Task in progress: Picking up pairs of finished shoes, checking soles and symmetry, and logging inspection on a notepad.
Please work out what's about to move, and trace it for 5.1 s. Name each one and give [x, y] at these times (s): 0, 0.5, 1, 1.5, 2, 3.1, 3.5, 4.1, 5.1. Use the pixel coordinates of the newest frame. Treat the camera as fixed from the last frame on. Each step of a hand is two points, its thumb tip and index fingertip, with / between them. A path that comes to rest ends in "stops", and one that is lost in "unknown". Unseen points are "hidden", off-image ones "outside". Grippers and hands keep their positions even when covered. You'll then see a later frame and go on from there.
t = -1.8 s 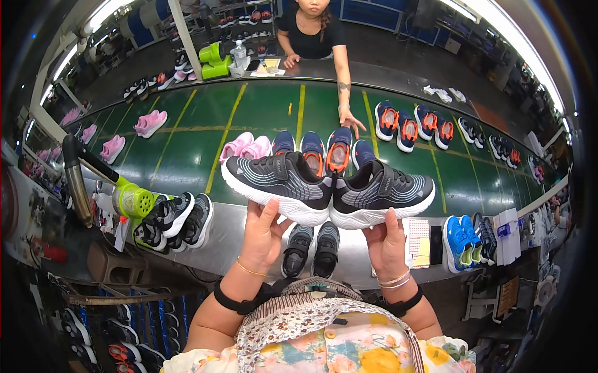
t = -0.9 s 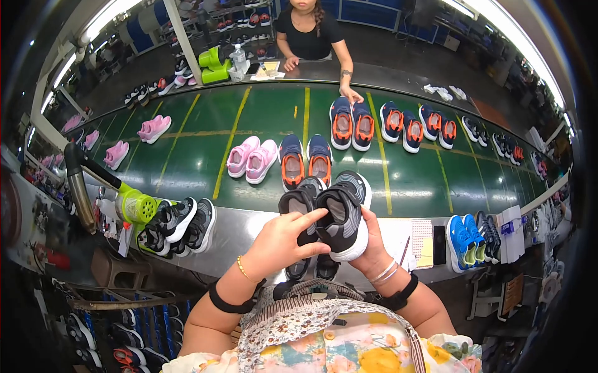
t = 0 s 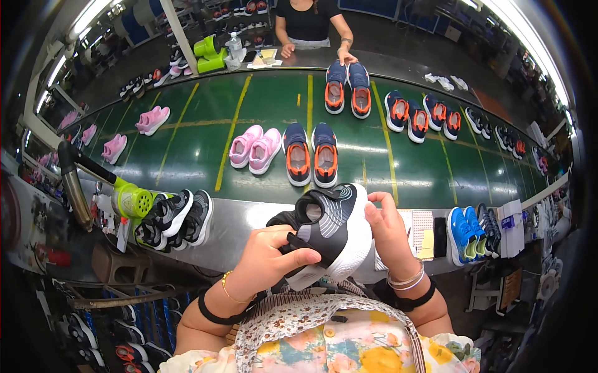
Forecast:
black sneaker with white sole: [285, 227] [298, 179] [287, 191] [279, 196] [284, 196] [355, 238] [349, 235] stops
black sneaker with white sole: [332, 228] [346, 206] [326, 220] [319, 230] [324, 232] [370, 258] [369, 250] [359, 249] [367, 251]
dark red pen: hidden [402, 242] [402, 242] [402, 242] [402, 242] [402, 242] [402, 242] [402, 242] [414, 247]
left hand: [319, 257]/[308, 249] [312, 272]/[311, 251] [307, 269]/[312, 257] [296, 268]/[301, 259] [294, 269]/[302, 260] [362, 290]/[353, 269] [353, 291]/[349, 271] [347, 297]/[343, 277] [353, 300]/[352, 281]
right hand: [365, 205]/[369, 200] [350, 240]/[335, 207] [326, 265]/[325, 211] [319, 279]/[322, 213] [319, 279]/[320, 223] [386, 256]/[366, 265] [400, 260]/[409, 248] [400, 245]/[406, 236] [399, 237]/[395, 239]

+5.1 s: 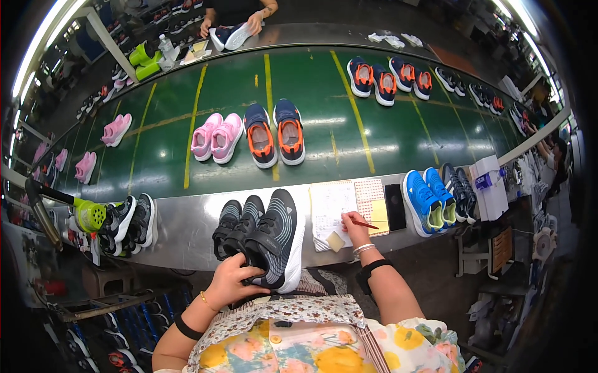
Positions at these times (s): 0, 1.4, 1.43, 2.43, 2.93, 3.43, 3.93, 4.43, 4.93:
black sneaker with white sole: [249, 224] [276, 224] [279, 224] outside outside outside outside outside outside
black sneaker with white sole: [278, 240] [294, 246] [295, 247] outside outside outside outside outside outside
dark red pen: [363, 224] [332, 226] stops
left hand: [267, 292]/[262, 273] [267, 290]/[269, 269] [267, 290]/[271, 269] outside outside outside unknown
right hand: [345, 214]/[342, 216] [350, 228]/[353, 215] [349, 234]/[354, 220] outside outside outside outside outside outside

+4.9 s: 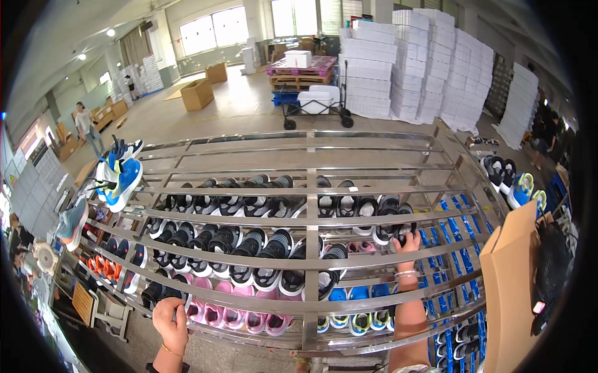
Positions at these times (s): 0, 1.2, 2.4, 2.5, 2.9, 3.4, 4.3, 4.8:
left hand: [180, 309]/[180, 306] outside unknown
right hand: [393, 242]/[405, 234] outside unknown

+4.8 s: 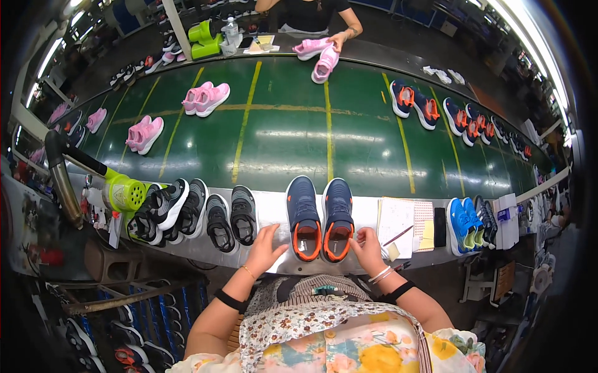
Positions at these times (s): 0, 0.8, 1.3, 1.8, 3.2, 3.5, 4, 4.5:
navy and orange sneaker: [304, 218] [295, 213] [294, 204] [293, 211] [279, 203] [284, 198] [294, 201] [300, 217]
navy and orange sneaker: [337, 219] [350, 215] [350, 205] [350, 212] [358, 207] [353, 206] [344, 206] [331, 218]
left hand: [283, 246]/[274, 225] [285, 236]/[292, 226] [285, 235]/[290, 216] [256, 221]/[301, 214] [259, 196]/[276, 184] [267, 190]/[288, 182] [277, 195]/[297, 185] [284, 235]/[288, 220]
right hand: [345, 245]/[353, 233] [354, 234]/[344, 227] [357, 233]/[348, 219] [376, 226]/[346, 220] [382, 206]/[364, 199] [371, 198]/[347, 195] [357, 197]/[338, 192] [341, 229]/[345, 223]

